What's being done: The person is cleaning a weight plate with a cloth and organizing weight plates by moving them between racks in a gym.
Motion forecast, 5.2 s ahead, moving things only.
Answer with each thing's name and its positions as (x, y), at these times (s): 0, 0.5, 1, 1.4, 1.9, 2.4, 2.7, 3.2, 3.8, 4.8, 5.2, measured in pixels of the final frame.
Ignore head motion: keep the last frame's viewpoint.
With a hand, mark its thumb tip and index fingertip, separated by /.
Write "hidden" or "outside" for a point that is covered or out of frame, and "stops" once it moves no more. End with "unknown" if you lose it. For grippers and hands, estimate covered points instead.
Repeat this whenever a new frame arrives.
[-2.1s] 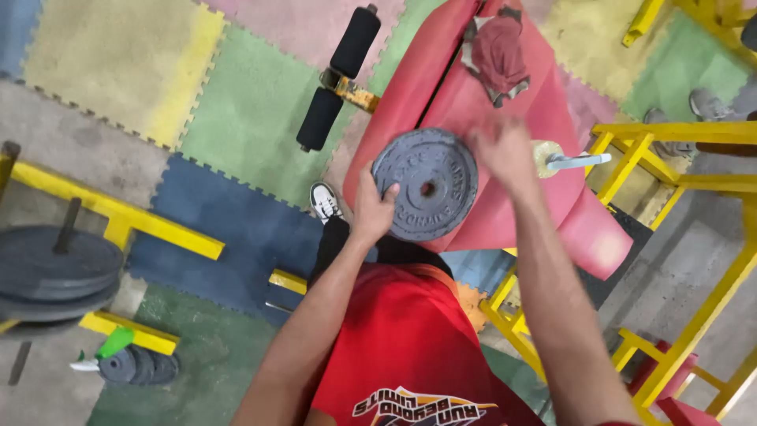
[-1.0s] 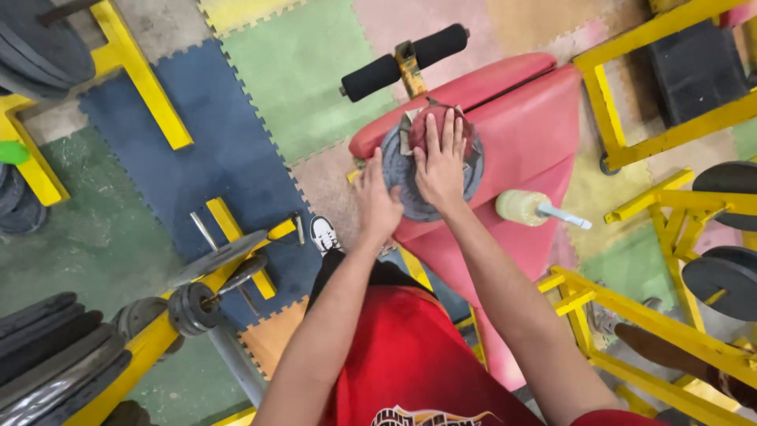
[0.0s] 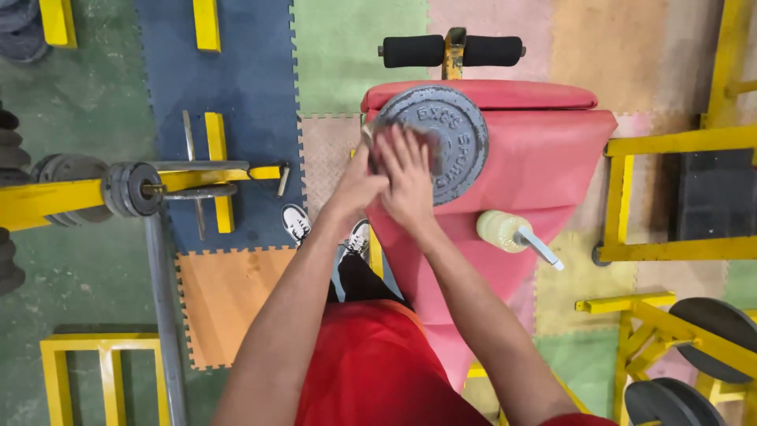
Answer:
red cleaning cloth: (405, 149) (410, 123) (450, 172) (444, 122) (459, 115) (474, 127) (460, 182) (436, 211) (441, 209) (501, 178) (485, 169)
left hand: (386, 182)/(372, 123) (358, 135)/(382, 122) (405, 141)/(384, 118) (415, 148)/(387, 118) (418, 150)/(387, 119) (414, 148)/(386, 118) (420, 155)/(387, 117) (450, 133)/(437, 71) (464, 137)/(454, 95) (434, 183)/(450, 175) (417, 219)/(436, 204)
right hand: (387, 169)/(388, 135) (397, 138)/(396, 106) (440, 191)/(447, 164) (428, 139)/(431, 109) (440, 124)/(454, 93) (455, 146)/(481, 118) (439, 196)/(471, 175) (442, 196)/(456, 200) (450, 201)/(454, 196) (504, 169)/(512, 146) (481, 183)/(488, 157)

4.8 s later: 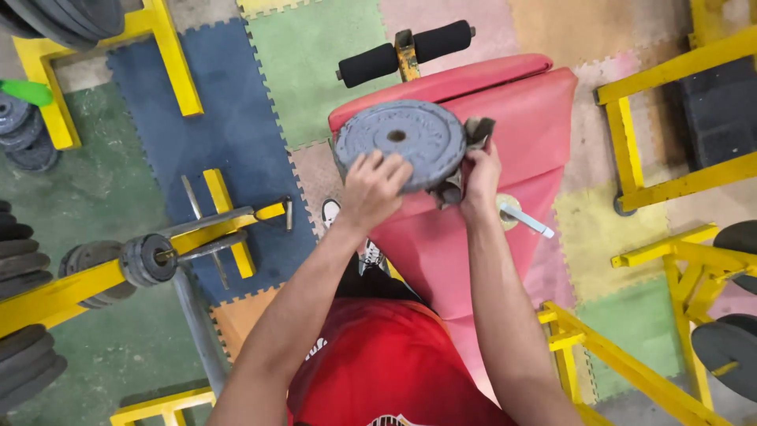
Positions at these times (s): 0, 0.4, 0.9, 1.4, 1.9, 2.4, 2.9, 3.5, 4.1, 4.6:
gray weight plate: (399, 143) (397, 156) stops
red cleaning cloth: (466, 160) (447, 155) (452, 163) (381, 119) (396, 227) (399, 231) (386, 211) (364, 126) (419, 179) (365, 163)
left hand: (395, 182)/(406, 171) (396, 218)/(410, 199) (397, 205)/(336, 154) (396, 206)/(337, 154) (385, 208)/(338, 151) (357, 204)/(340, 151) (354, 194)/(341, 150) (365, 168)/(329, 156) (372, 165)/(331, 152) (312, 175)/(310, 151)
right hand: (467, 150)/(470, 126) (448, 169)/(448, 143) (455, 178)/(461, 148) (374, 151)/(370, 118) (412, 178)/(406, 173) (396, 260)/(385, 236) (397, 215)/(397, 208) (347, 158)/(335, 134) (403, 195)/(417, 168) (346, 195)/(335, 159)

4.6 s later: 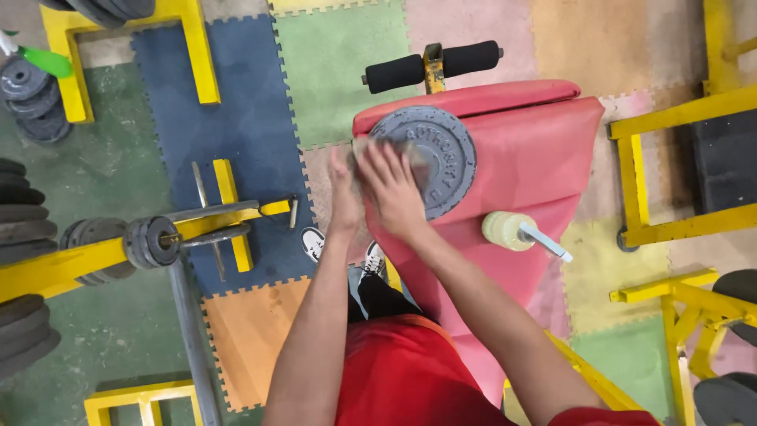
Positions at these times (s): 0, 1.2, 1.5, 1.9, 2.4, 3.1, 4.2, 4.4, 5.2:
gray weight plate: (419, 162) (419, 161) (419, 160) (420, 161) (414, 162) (397, 142) (268, 87) (185, 49) outside
red cleaning cloth: (390, 163) (471, 181) (496, 130) (523, 134) (508, 140) (508, 140) (508, 140) (508, 140) hidden
left hand: (338, 169)/(336, 146) (409, 160)/(373, 132) (423, 169)/(376, 131) (399, 166)/(362, 131) (378, 176)/(360, 180) (356, 126)/(341, 113) (227, 61)/(214, 78) (129, 19)/(124, 40) outside
right hand: (367, 193)/(361, 155) (456, 190)/(465, 163) (477, 108)/(482, 87) (482, 113)/(491, 106) (423, 122)/(451, 116) (430, 110)/(450, 121) (309, 54)/(329, 76) (220, 8)/(241, 34) outside

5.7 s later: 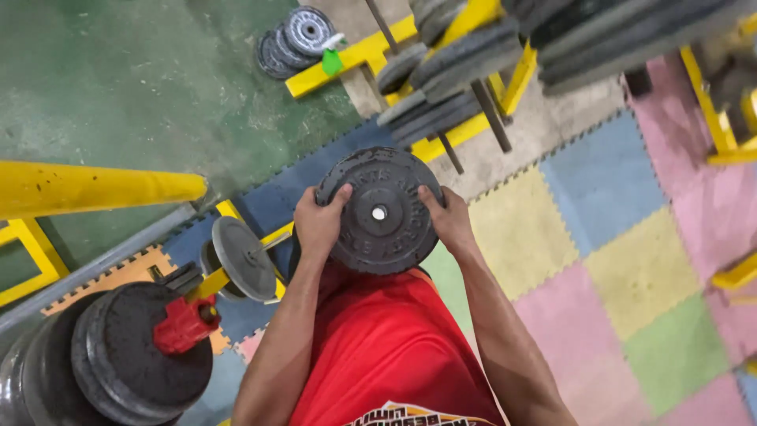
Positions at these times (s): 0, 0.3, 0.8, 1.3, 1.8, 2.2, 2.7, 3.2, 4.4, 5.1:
gray weight plate: (378, 212) (318, 97) (297, 71) (294, 55) (294, 20) outside outside (294, 7) (327, 16) (336, 20)
left hand: (348, 188)/(329, 190) (290, 51)/(276, 58) (281, 19)/(263, 26) outside outside outside outside outside (325, 7)/(323, 1) (341, 7)/(343, 12)
right hand: (422, 189)/(424, 200) (356, 79)/(361, 95) (332, 66)/(339, 85) (334, 45)/(339, 61) outside/(340, 12) outside outside outside/(325, 9) outside/(341, 10) (325, 2)/(335, 10)

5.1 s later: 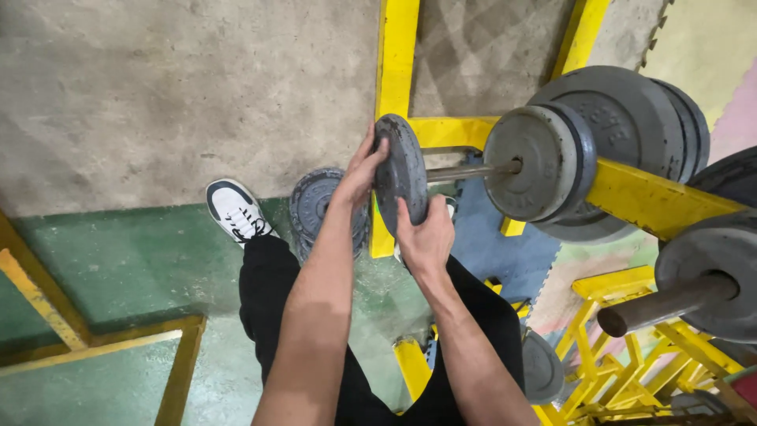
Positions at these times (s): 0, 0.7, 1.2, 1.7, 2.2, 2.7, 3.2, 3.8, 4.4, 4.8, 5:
gray weight plate: (400, 176) (464, 169) (522, 167) (510, 165) stops
green spray bottle: hidden (426, 196) (426, 196) (426, 196) (403, 202) (347, 165) (363, 67) (409, 22) (379, 34) stops
left hand: (386, 141)/(372, 123) (475, 161)/(455, 104) (536, 177)/(515, 107) (506, 189)/(502, 126) (392, 208)/(381, 152) (343, 188)/(330, 164) (357, 118)/(347, 92) (361, 126)/(354, 108) (308, 177)/(299, 168) (295, 198)/(272, 192) (291, 190)/(274, 186)
right hand: (399, 203)/(425, 208) (469, 208)/(487, 220) (524, 206)/(543, 221) (484, 212)/(488, 220) (407, 217)/(417, 217) (360, 190)/(372, 191) (381, 86)/(392, 84) (437, 11)/(444, 9) (320, 160)/(320, 144) (331, 194)/(345, 173) (326, 180)/(338, 160)

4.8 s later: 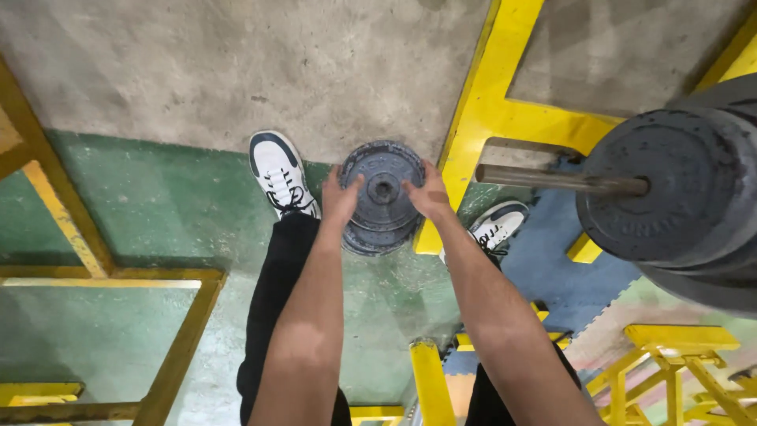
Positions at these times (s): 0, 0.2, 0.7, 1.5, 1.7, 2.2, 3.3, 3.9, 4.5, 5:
gray weight plate: (383, 186) (380, 184) hidden hidden hidden hidden (394, 192) (376, 208) outside hidden
left hand: (362, 177)/(336, 164) (359, 167)/(338, 158) (402, 54)/(373, 34) outside outside outside (370, 179)/(351, 171) (349, 190)/(327, 188) outside unknown
right hand: (404, 181)/(425, 158) (402, 163)/(420, 141) (405, 36)/(433, 2) outside outside outside (425, 174)/(438, 171) (422, 186)/(431, 184) outside unknown

